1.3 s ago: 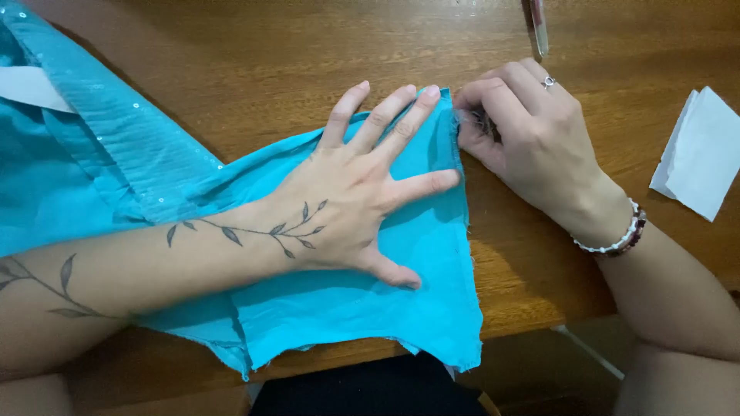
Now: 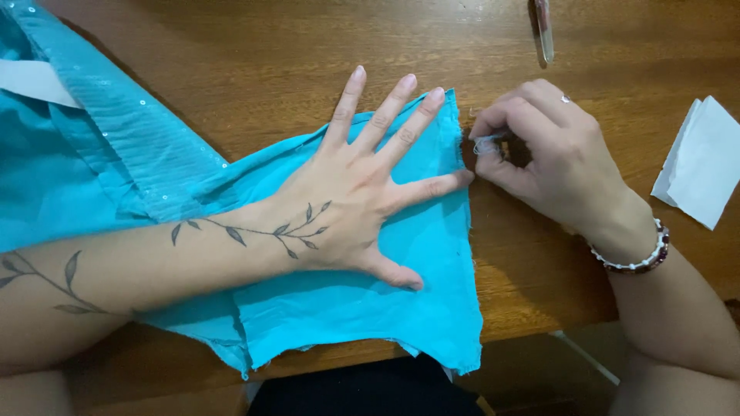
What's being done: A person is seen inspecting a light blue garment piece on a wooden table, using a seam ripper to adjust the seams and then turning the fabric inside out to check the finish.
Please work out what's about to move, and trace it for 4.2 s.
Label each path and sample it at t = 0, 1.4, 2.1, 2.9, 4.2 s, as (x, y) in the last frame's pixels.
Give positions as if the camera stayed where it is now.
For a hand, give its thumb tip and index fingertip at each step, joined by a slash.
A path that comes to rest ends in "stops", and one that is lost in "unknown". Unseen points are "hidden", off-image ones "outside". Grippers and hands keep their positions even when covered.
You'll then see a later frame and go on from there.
small light blue fabric piece: (370, 289) (375, 291) (381, 288) (381, 288) (446, 239)
left hand: (425, 294)/(466, 177) (426, 296)/(472, 177) (517, 191)/(536, 118) (528, 41)/outside (462, 93)/(477, 93)
right hand: (489, 136)/(484, 135) (460, 136)/(473, 134) (515, 128)/(494, 123) (528, 19)/(526, 10) (520, 81)/(492, 50)

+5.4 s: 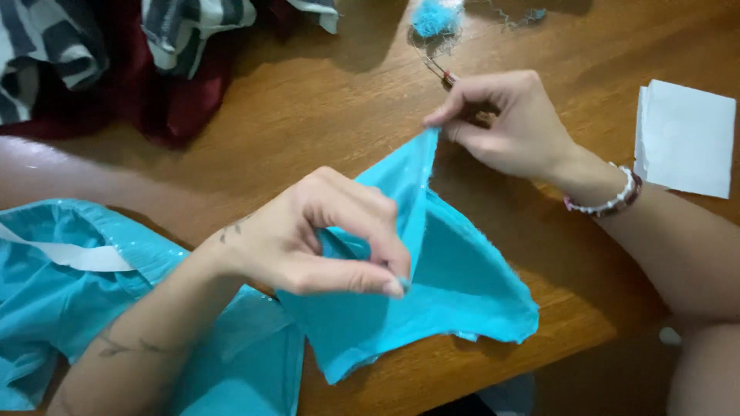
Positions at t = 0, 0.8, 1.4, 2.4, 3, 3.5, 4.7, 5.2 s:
small light blue fabric piece: (416, 260) (387, 231) (398, 237) (397, 240) (388, 243) (391, 241) (386, 247) (385, 248)
left hand: (400, 295)/(398, 289) (375, 137)/(383, 141) (417, 192)/(401, 165) (387, 179)/(371, 210) (401, 170)/(408, 148) (407, 180)/(413, 133) (410, 183)/(412, 129) (408, 181)/(409, 128)
right hand: (442, 122)/(436, 128) (431, 125)/(429, 113) (422, 176)/(418, 166) (431, 162)/(431, 177) (427, 169)/(422, 172) (426, 164)/(419, 159) (417, 168)/(423, 172) (423, 155)/(427, 169)

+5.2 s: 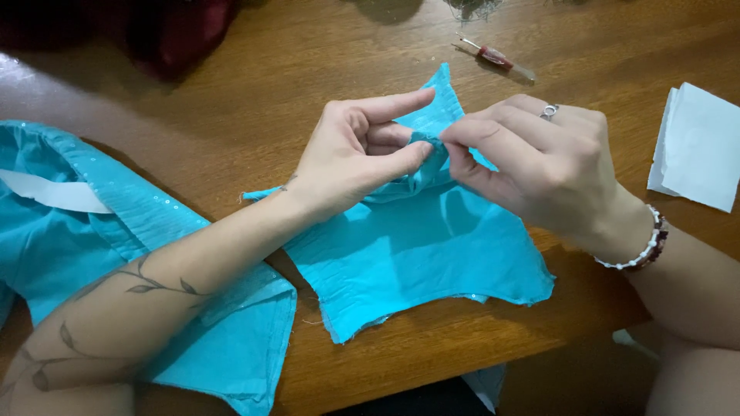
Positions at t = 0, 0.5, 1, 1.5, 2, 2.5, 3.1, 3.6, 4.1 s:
left hand: (428, 152)/(435, 93) (425, 144)/(441, 93) (428, 151)/(440, 92) (422, 137)/(440, 104) (419, 122)/(429, 83) (422, 130)/(429, 87) (418, 128)/(423, 89) (421, 132)/(426, 96) (431, 140)/(436, 85)
right hand: (453, 124)/(455, 140) (518, 61)/(518, 77) (430, 156)/(428, 137) (484, 54)/(488, 61) (451, 122)/(449, 121) (460, 112)/(458, 121) (451, 120)/(450, 122) (464, 111)/(462, 119) (477, 98)/(480, 110)

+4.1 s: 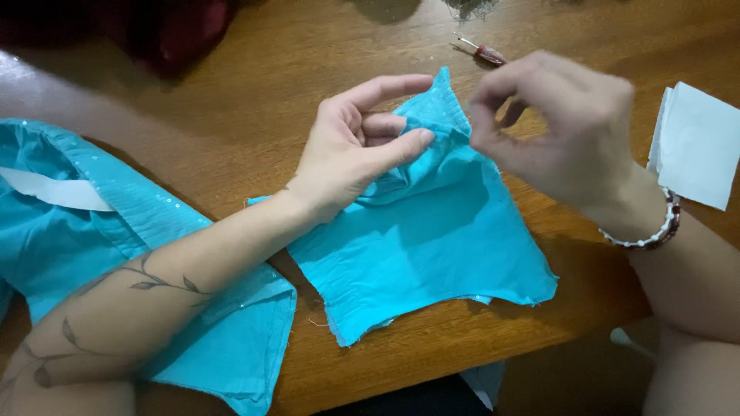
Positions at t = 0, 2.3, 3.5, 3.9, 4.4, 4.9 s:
small light blue fabric piece: (416, 216) (418, 220) (415, 221) (416, 221) (401, 218) (394, 223)
left hand: (430, 138)/(436, 84) (434, 146)/(447, 105) (433, 145)/(445, 109) (412, 142)/(429, 127) (432, 146)/(428, 137) (442, 193)/(432, 163)
right hand: (475, 97)/(479, 109) outside/(534, 5) outside (563, 23)/(552, 35) (490, 133)/(523, 143) (618, 37)/(662, 81)

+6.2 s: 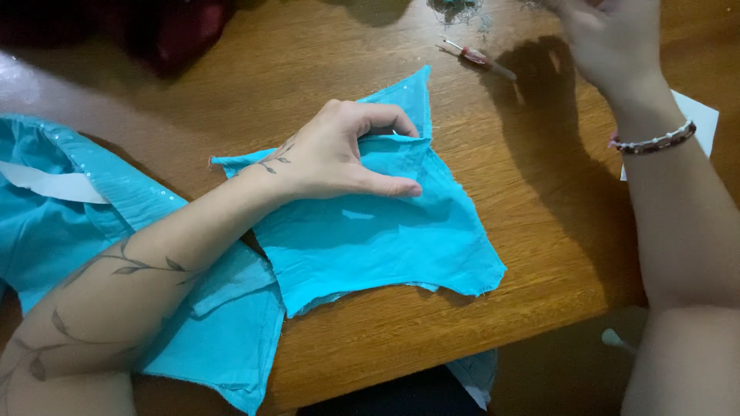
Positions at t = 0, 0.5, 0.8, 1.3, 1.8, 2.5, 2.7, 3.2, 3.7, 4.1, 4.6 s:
small light blue fabric piece: (372, 208) (373, 209) (372, 209) (374, 209) (385, 219) (366, 235) (368, 229) (378, 199) (373, 206) (376, 215) (378, 216)
left hand: (415, 190)/(415, 147) (415, 189)/(415, 147) (415, 189)/(415, 148) (417, 199)/(417, 163) (390, 236)/(361, 234) (362, 204)/(315, 197) (381, 184)/(360, 175) (381, 109)/(380, 107) (407, 154)/(401, 142) (411, 182)/(399, 178) (401, 182)/(400, 180)

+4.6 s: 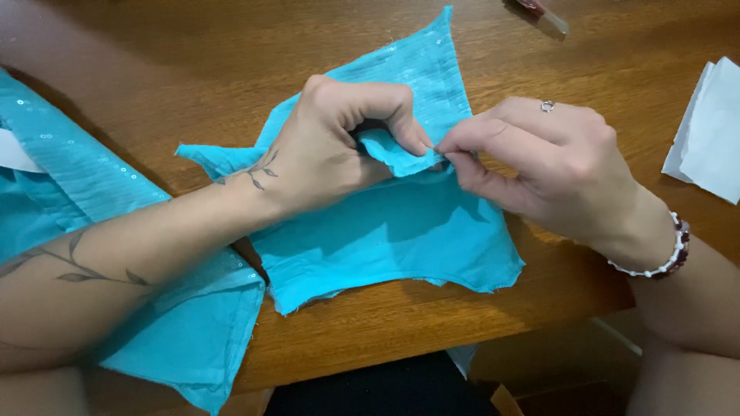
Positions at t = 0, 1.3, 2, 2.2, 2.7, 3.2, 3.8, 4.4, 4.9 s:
left hand: (416, 156)/(416, 153) (433, 160)/(403, 169) (435, 168)/(403, 172) (435, 167)/(403, 171) (434, 168)/(401, 177) stops
right hand: (454, 145)/(449, 148) (453, 149)/(452, 153) (454, 153)/(453, 151) (453, 150)/(454, 156) (475, 133)/(473, 148) (457, 152)/(458, 149) (478, 134)/(477, 151) (454, 155)/(455, 159) (471, 137)/(470, 149)

